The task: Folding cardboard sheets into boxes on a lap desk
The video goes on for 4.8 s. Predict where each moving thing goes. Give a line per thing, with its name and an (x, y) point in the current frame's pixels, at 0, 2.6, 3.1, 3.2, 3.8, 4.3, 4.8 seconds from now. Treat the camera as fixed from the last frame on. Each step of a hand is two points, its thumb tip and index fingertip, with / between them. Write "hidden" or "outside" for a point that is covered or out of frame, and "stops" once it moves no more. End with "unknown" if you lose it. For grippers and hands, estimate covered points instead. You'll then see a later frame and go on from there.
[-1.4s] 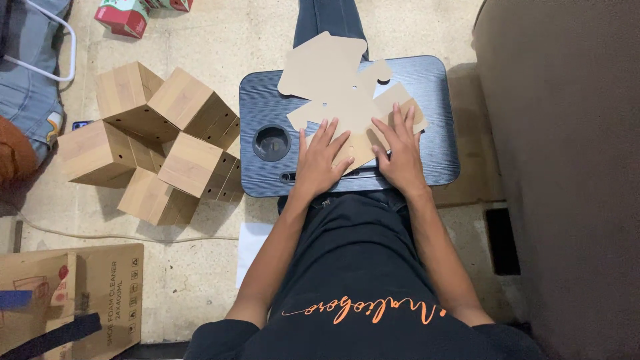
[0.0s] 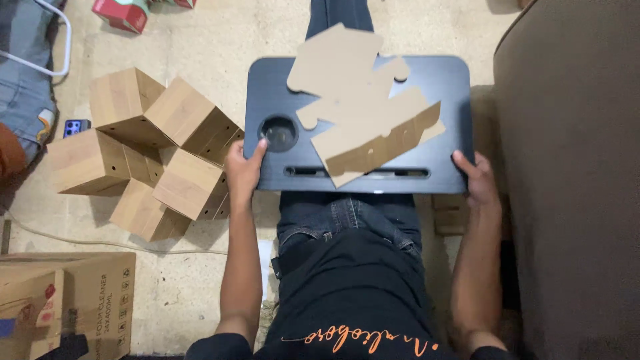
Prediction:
dark blue lap desk: (357, 125) (369, 105) stops
die-cut cardboard sheet: (358, 106) (366, 82) stops
left hand: (266, 142)/(256, 146) (285, 262)/(281, 236) (267, 249)/(262, 232) (265, 252)/(259, 235) (292, 255)/(280, 234) (286, 261)/(285, 242) (271, 139)/(247, 131)

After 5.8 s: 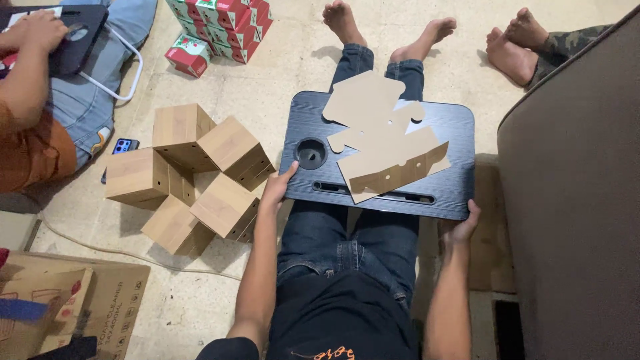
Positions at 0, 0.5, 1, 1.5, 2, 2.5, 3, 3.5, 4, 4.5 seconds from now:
dark blue lap desk: (379, 154) (375, 180) (404, 228) (391, 223) (387, 208) (382, 228) (385, 239) stops
die-cut cardboard sheet: (380, 137) (378, 160) (409, 197) (398, 203) (386, 197) (387, 213) (387, 222) (374, 193) stops
left hand: (299, 161)/(299, 169) (289, 192)/(288, 196) (269, 228)/(276, 235) (265, 230)/(275, 228) (275, 221)/(279, 231) (277, 228)/(278, 240) (286, 242)/(265, 212) (374, 271)/(385, 249) (384, 255)/(388, 225) (380, 262)/(386, 226)
right hand: (469, 202)/(461, 190) (480, 236)/(480, 231) (583, 298)/(535, 277) (520, 258)/(504, 262) (507, 256)/(493, 234) (508, 289)/(485, 253) (469, 269)/(512, 216) (401, 250)/(417, 211) (387, 259)/(403, 214) (408, 246)/(399, 219)

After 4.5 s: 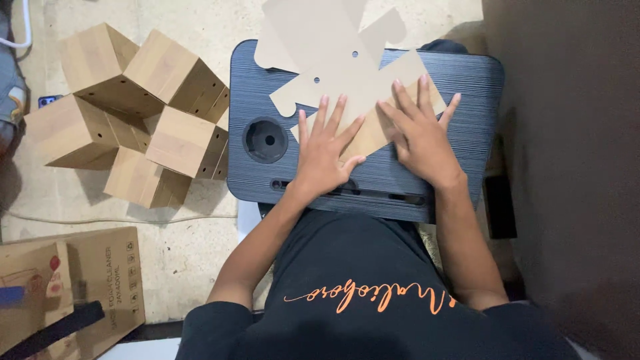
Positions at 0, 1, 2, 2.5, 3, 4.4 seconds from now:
die-cut cardboard sheet: (345, 78) (342, 74) (341, 75) (341, 73) (343, 68) (355, 94)
left hand: (365, 160)/(365, 119) (369, 162)/(360, 115) (368, 162)/(362, 123) (367, 160)/(361, 121) (364, 139)/(367, 122) (366, 152)/(352, 99)
right hand: (393, 135)/(377, 106) (388, 139)/(373, 114) (407, 137)/(370, 119) (395, 137)/(371, 116) (409, 116)/(436, 77) (369, 144)/(384, 101)

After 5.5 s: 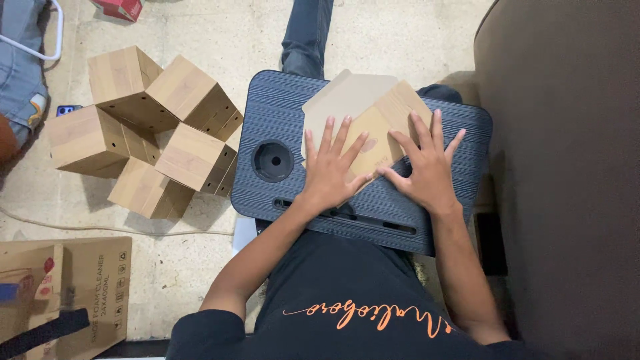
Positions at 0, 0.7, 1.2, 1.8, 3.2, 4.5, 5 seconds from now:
right hand: (375, 171)/(389, 135) (405, 149)/(400, 129) (380, 171)/(393, 132) (382, 166)/(394, 133) (385, 163)/(393, 132) (395, 154)/(392, 132) (383, 164)/(392, 132)

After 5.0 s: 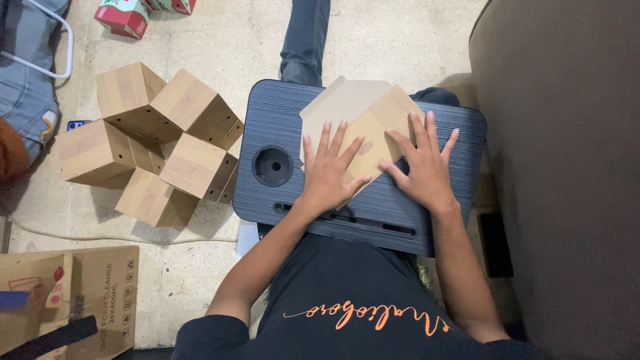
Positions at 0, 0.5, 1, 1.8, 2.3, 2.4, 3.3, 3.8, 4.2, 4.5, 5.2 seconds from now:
right hand: (379, 166)/(387, 135) (400, 156)/(387, 134) (378, 167)/(387, 135) (378, 168)/(388, 135) (392, 155)/(388, 135) (388, 158)/(387, 136) (386, 158)/(387, 135) (385, 158)/(388, 135) (376, 171)/(387, 135) (389, 157)/(388, 135) (374, 176)/(388, 136)

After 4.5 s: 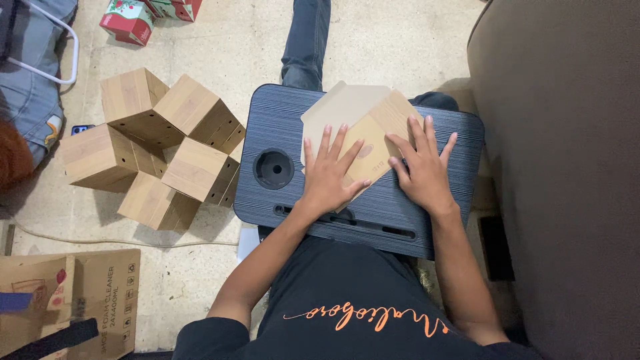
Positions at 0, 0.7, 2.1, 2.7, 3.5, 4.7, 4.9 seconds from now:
die-cut cardboard sheet: (360, 138) (361, 138) (359, 138) (360, 154) (385, 146) (350, 151) (351, 149)
left hand: (372, 183)/(363, 141) (371, 183)/(362, 142) (369, 184)/(361, 142) (342, 177)/(353, 145) (324, 164)/(320, 182) (357, 183)/(342, 141) (355, 171)/(342, 140)
right hand: (389, 160)/(387, 138) (374, 179)/(387, 140) (406, 159)/(389, 138) (443, 146)/(435, 120) (457, 152)/(449, 122) (378, 166)/(385, 143) (381, 168)/(384, 148)

